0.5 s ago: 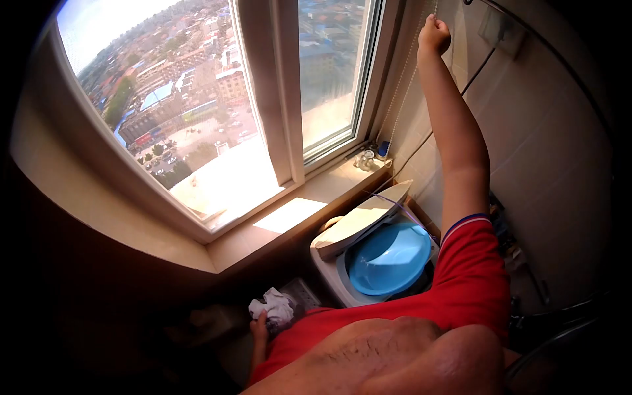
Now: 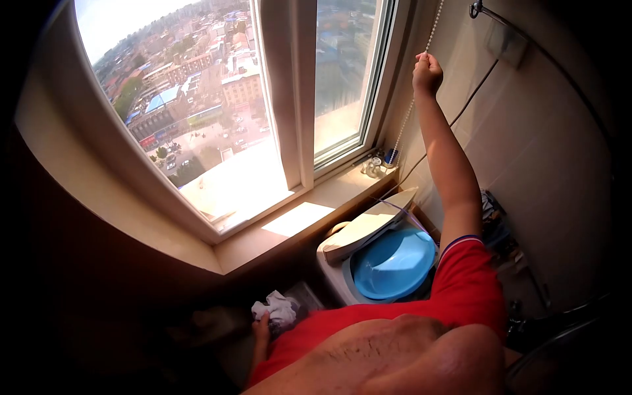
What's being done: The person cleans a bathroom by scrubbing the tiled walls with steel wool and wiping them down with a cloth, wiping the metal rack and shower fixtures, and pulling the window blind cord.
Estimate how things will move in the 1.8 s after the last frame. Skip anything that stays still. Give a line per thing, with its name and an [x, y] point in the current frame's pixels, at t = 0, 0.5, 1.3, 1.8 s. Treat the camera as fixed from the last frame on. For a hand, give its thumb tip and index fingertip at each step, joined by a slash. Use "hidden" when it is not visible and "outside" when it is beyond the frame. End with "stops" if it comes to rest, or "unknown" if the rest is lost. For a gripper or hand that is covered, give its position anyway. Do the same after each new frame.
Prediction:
white beaded blind cord: [418, 84] [414, 75] [397, 118] [407, 103]
right hand: [423, 53]/[414, 56] [412, 72]/[405, 75] [386, 145]/[381, 140] [423, 59]/[418, 61]

